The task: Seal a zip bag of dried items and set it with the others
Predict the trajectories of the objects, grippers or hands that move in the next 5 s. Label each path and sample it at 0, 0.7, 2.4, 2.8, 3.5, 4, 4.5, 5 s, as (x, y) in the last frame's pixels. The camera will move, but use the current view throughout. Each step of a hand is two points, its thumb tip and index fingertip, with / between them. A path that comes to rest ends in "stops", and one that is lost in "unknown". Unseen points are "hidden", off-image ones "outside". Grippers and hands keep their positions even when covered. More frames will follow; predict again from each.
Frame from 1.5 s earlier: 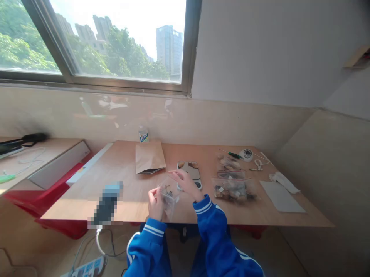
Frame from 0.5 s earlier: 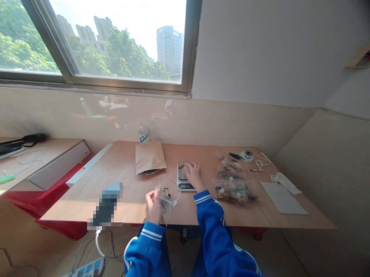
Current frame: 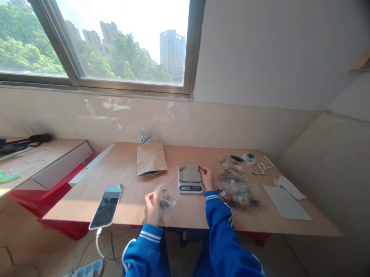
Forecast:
clear zip bag of dried items: (166, 201) (166, 198) (164, 198) (174, 195) (182, 205) (183, 203) (180, 202) (179, 200)
small dark dried pieces: (200, 168) (173, 183) hidden hidden hidden hidden hidden hidden
left hand: (157, 192)/(155, 195) (156, 192)/(155, 193) (152, 193)/(151, 195) (164, 197)/(164, 193) (170, 194)/(171, 196) (168, 189)/(168, 188) (169, 191)/(169, 189) (166, 189)/(165, 188)
right hand: (202, 169)/(200, 168) (174, 184)/(171, 180) (179, 192)/(179, 186) (187, 189)/(182, 184) (201, 185)/(190, 195) (204, 189)/(198, 190) (187, 199)/(184, 199) (192, 190)/(189, 190)

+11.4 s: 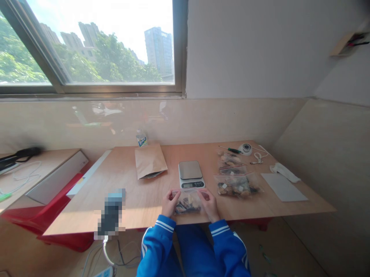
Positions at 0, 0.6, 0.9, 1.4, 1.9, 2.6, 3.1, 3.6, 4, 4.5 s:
clear zip bag of dried items: (188, 202) (186, 203) (185, 204) (184, 203) (187, 208) (213, 197) (238, 184) stops
brown paper pouch with red label: (150, 162) (150, 162) (150, 162) (150, 162) (150, 162) (150, 162) (150, 162) (150, 162) (150, 162) (160, 155)
left hand: (180, 192)/(179, 192) (182, 193)/(180, 193) (182, 194)/(181, 193) (178, 192)/(177, 193) (182, 194)/(181, 195) (181, 193)/(183, 196) (182, 194)/(184, 198) (180, 192)/(182, 196) (155, 181)/(146, 172) (155, 152)/(153, 155)
right hand: (198, 192)/(197, 191) (191, 193)/(190, 186) (185, 192)/(184, 196) (189, 192)/(188, 195) (185, 194)/(185, 197) (219, 187)/(216, 187) (238, 178)/(237, 171) (238, 179)/(238, 174) stops

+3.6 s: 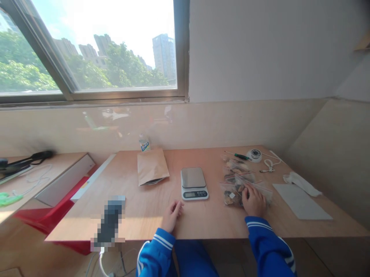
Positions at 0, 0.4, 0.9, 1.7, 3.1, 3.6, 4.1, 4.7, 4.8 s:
clear zip bag of dried items: (246, 194) (245, 192) (245, 193) (245, 191) (169, 215) (174, 223) (179, 225) (184, 193) (180, 195)
brown paper pouch with red label: (153, 167) (153, 167) (161, 161) (168, 168) stops
left hand: (181, 202)/(184, 206) (156, 188)/(147, 178) (155, 158)/(154, 161) (156, 196)/(149, 189) (156, 203)/(165, 203) (173, 211)/(174, 211) (175, 205)/(173, 214) (169, 195)/(175, 197) (171, 192)/(178, 190)
right hand: (246, 189)/(245, 183) (246, 188)/(245, 183) (246, 188)/(245, 183) (246, 189)/(245, 183) (189, 196)/(180, 197) (174, 208)/(175, 211) (173, 208)/(171, 216) (191, 182)/(188, 184) (188, 183)/(185, 184)

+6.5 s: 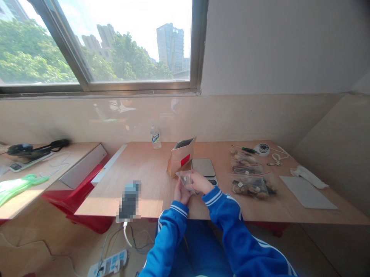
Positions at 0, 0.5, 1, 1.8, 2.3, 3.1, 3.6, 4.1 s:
pale dried slice: hidden hidden hidden hidden (198, 157) (181, 146) hidden hidden
left hand: (182, 177)/(189, 175) (182, 177)/(188, 174) (179, 177)/(183, 172) (179, 178)/(189, 174) (175, 178)/(179, 171) (174, 178)/(179, 172) (176, 178)/(180, 171) (178, 177)/(184, 174)

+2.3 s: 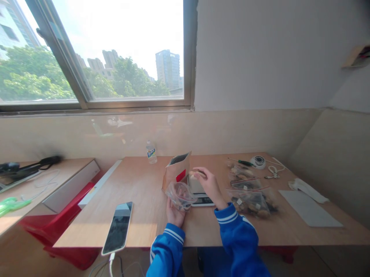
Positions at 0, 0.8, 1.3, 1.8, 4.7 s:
clear zip bag of dried items: (180, 195) (179, 196) (180, 196) (181, 201) (184, 204)
pale dried slice: (194, 174) (176, 162) hidden hidden hidden
left hand: (171, 197)/(175, 189) (170, 197)/(176, 190) (172, 196)/(176, 189) (174, 196)/(181, 191) (174, 195)/(184, 190)
right hand: (195, 172)/(194, 169) (178, 160)/(176, 162) (193, 162)/(187, 155) (183, 203)/(180, 205) unknown

